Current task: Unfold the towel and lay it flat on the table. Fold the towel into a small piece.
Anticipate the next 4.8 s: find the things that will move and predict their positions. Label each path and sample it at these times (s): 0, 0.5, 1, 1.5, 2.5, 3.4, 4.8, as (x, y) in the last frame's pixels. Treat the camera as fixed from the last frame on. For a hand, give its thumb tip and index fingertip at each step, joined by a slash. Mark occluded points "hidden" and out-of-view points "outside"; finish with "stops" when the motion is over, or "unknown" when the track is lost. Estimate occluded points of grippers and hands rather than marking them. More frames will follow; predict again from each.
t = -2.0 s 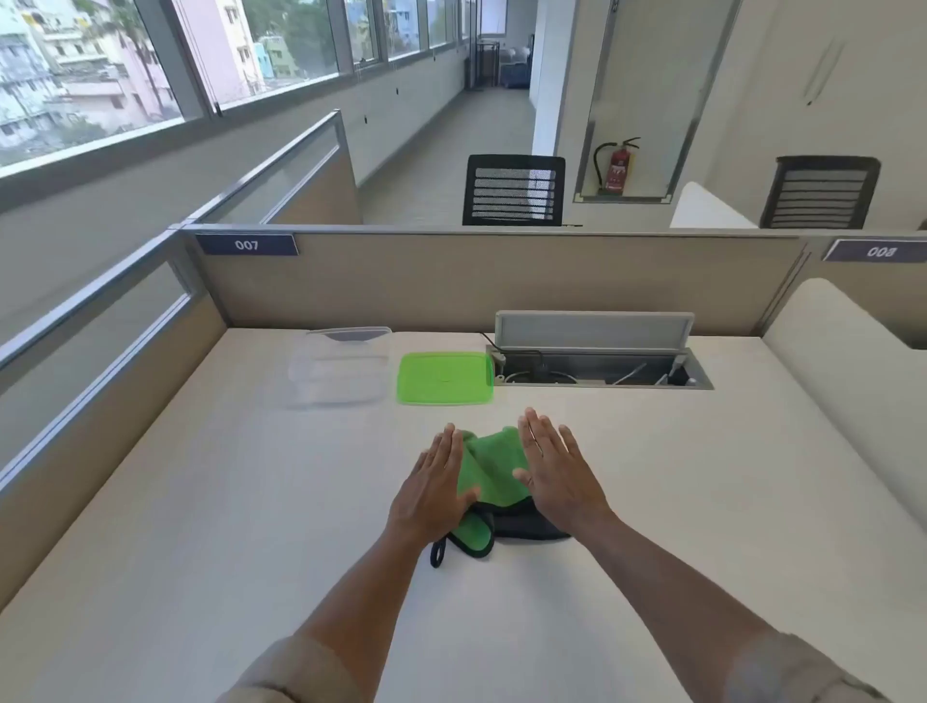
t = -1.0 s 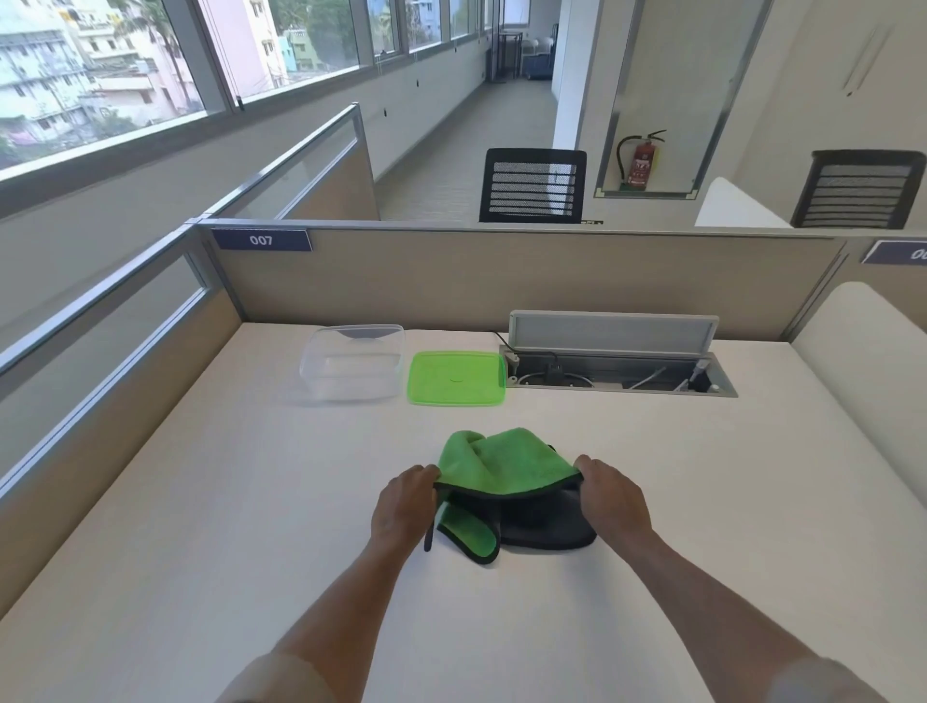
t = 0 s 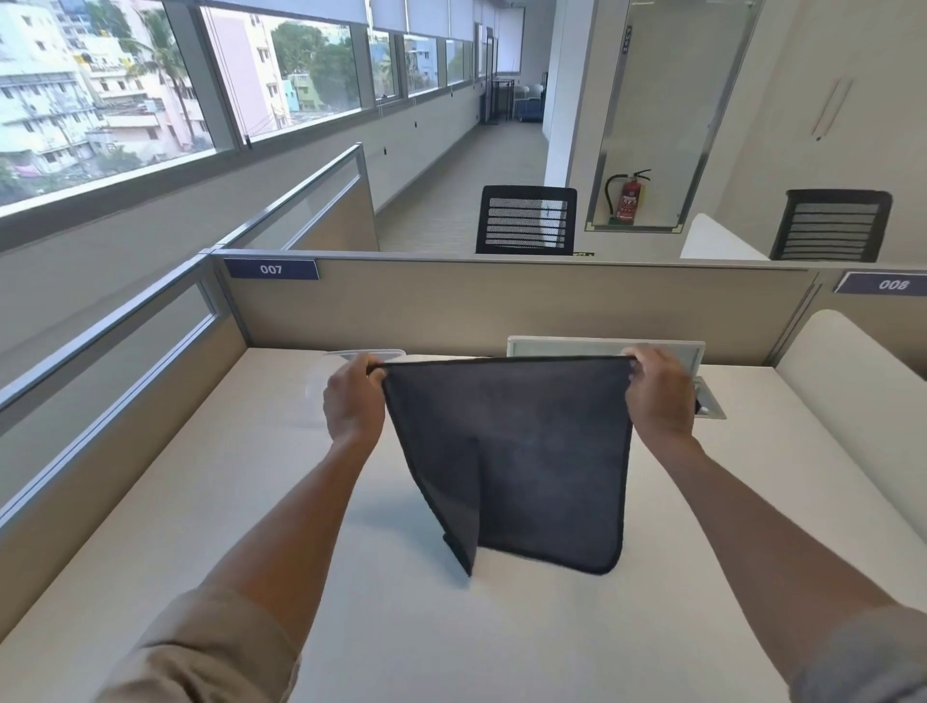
green and dark grey towel: (514, 457) (509, 391) (505, 464) (500, 481) (506, 508) stops
left hand: (374, 371)/(382, 369) (359, 334)/(360, 329) (358, 346)/(357, 344) (372, 397)/(379, 392) (392, 533)/(397, 527) (393, 530)/(389, 552) (399, 488)/(390, 493)
right hand: (645, 371)/(630, 356) (703, 359)/(685, 335) (694, 376)/(675, 355) (627, 395)/(611, 386) (631, 523)/(620, 516) (644, 551)/(620, 540) (400, 621)/(400, 592)

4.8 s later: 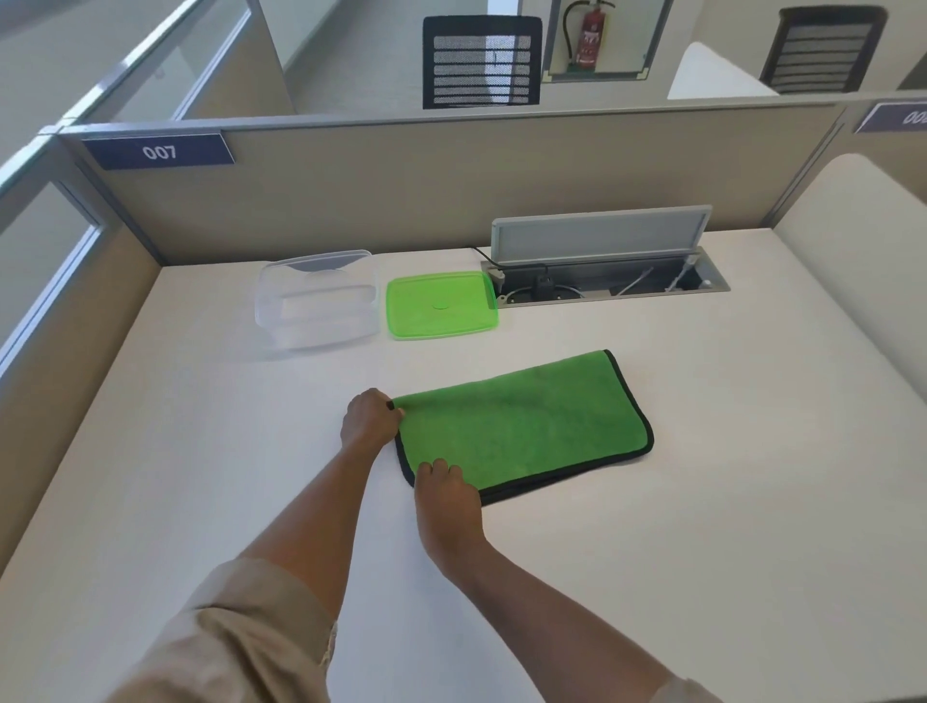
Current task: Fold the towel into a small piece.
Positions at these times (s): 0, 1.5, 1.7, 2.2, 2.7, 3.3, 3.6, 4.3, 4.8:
green and dark grey towel: (521, 426) (592, 421) (594, 420) (596, 412) (587, 412) (578, 414) (580, 409) (580, 396) (578, 379)
left hand: (396, 414)/(388, 422) (614, 348)/(602, 337) (612, 353)/(605, 349) (590, 382)/(578, 346) (577, 399)/(547, 357) (553, 486)/(549, 441) (545, 455)/(540, 428) (543, 439)/(542, 416) (526, 378)/(514, 387)
right hand: (431, 557)/(426, 530) (645, 444)/(641, 428) (646, 440)/(648, 428) (654, 453)/(641, 427) (646, 452)/(641, 428) (641, 469)/(620, 436) (639, 476)/(624, 438) (632, 410)/(634, 406) (621, 365)/(626, 361)

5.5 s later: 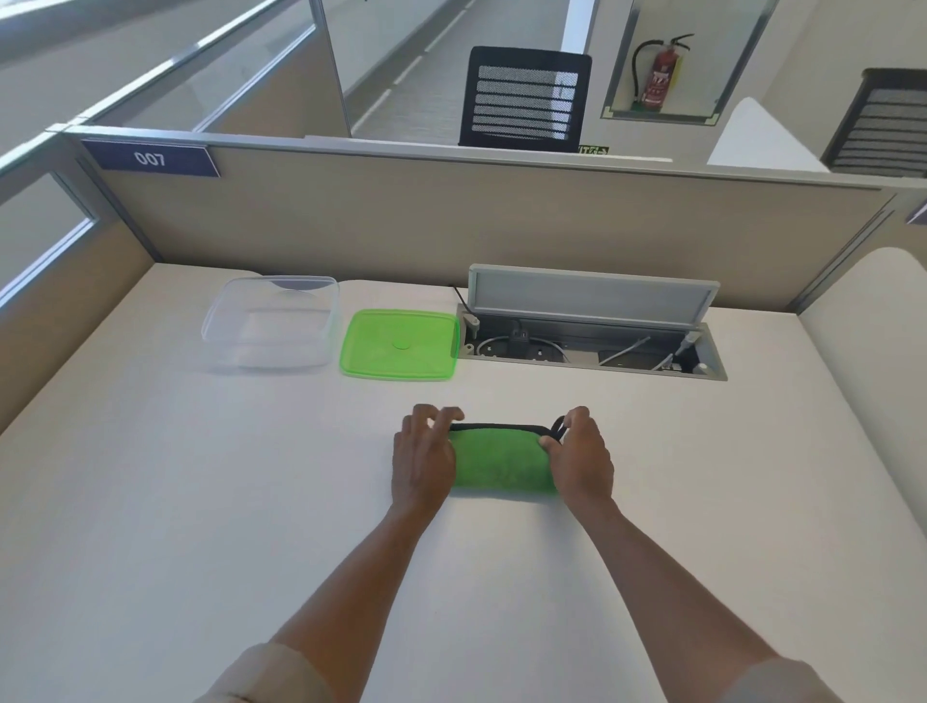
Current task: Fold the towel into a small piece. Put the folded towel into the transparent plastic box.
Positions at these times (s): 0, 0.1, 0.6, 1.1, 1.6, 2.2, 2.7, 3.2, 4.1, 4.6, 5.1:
green and dark grey towel: (501, 458) (503, 459) (502, 463) (499, 465) (499, 475) (424, 442) (293, 350) (253, 290) (272, 322) (272, 322) (255, 315)
left hand: (441, 446)/(459, 422) (451, 448)/(476, 436) (461, 457)/(474, 441) (467, 462)/(429, 453) (462, 466)/(448, 466) (381, 432)/(380, 433) (247, 339)/(256, 352) (212, 280)/(210, 299) (247, 316)/(230, 291) (243, 308)/(236, 290) (248, 300)/(265, 287)
right hand: (548, 441)/(563, 433) (553, 446)/(551, 442) (527, 467)/(542, 456) (535, 473)/(569, 459) (533, 484)/(559, 484) (464, 443)/(488, 444) (346, 348)/(367, 348) (299, 288)/(325, 284) (330, 320)/(328, 300) (312, 319)/(324, 304) (339, 307)/(346, 295)

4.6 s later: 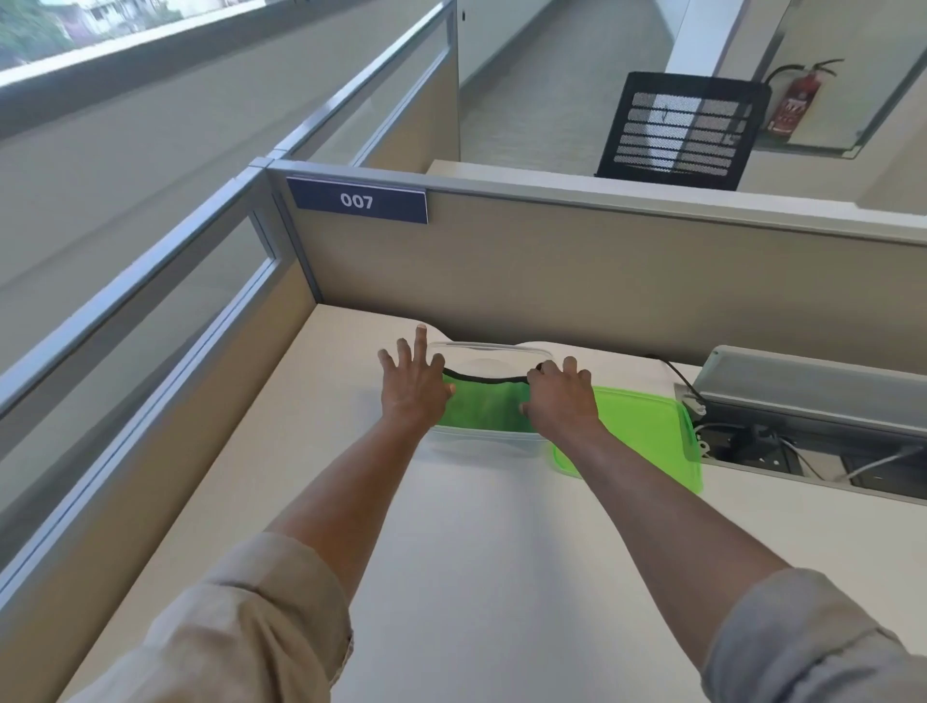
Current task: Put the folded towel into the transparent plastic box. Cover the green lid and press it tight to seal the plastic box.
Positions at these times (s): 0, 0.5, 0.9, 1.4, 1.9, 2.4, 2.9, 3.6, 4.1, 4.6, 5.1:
green plastic lid: (634, 435) (634, 435) (634, 435) (625, 438) (644, 436) (679, 429) (642, 392) (515, 374) (475, 385) stops
left hand: (448, 380)/(434, 355) (481, 384)/(495, 367) (584, 439)/(593, 437) (604, 487)/(601, 475) (608, 481)/(624, 486) (627, 416)/(635, 404) (563, 395)/(540, 360) (455, 392)/(425, 343) (427, 395)/(396, 367) (432, 389)/(404, 370) (426, 382)/(420, 345)
right hand: (526, 401)/(536, 381) (584, 399)/(587, 382) (674, 436)/(676, 421) (732, 486)/(709, 456) (742, 493)/(725, 448) (755, 449)/(737, 440) (733, 410)/(719, 415) (586, 380)/(599, 369) (535, 387)/(551, 366) (539, 383)/(552, 361) (551, 383)/(553, 350)

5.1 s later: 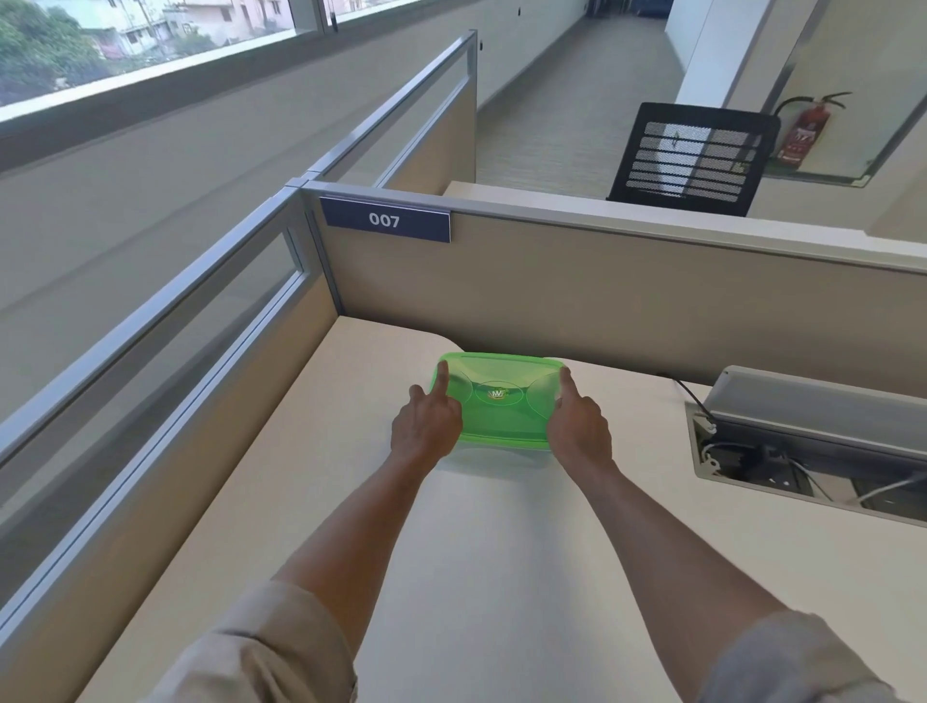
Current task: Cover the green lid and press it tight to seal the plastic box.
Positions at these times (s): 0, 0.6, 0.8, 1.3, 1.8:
left hand: (446, 394)/(440, 360) (447, 397)/(437, 356) (448, 396)/(435, 355) (484, 390)/(472, 353) (501, 394)/(481, 362)
right hand: (566, 399)/(568, 367) (565, 403)/(568, 371) (563, 404)/(566, 370) (524, 391)/(545, 362) (513, 393)/(534, 365)

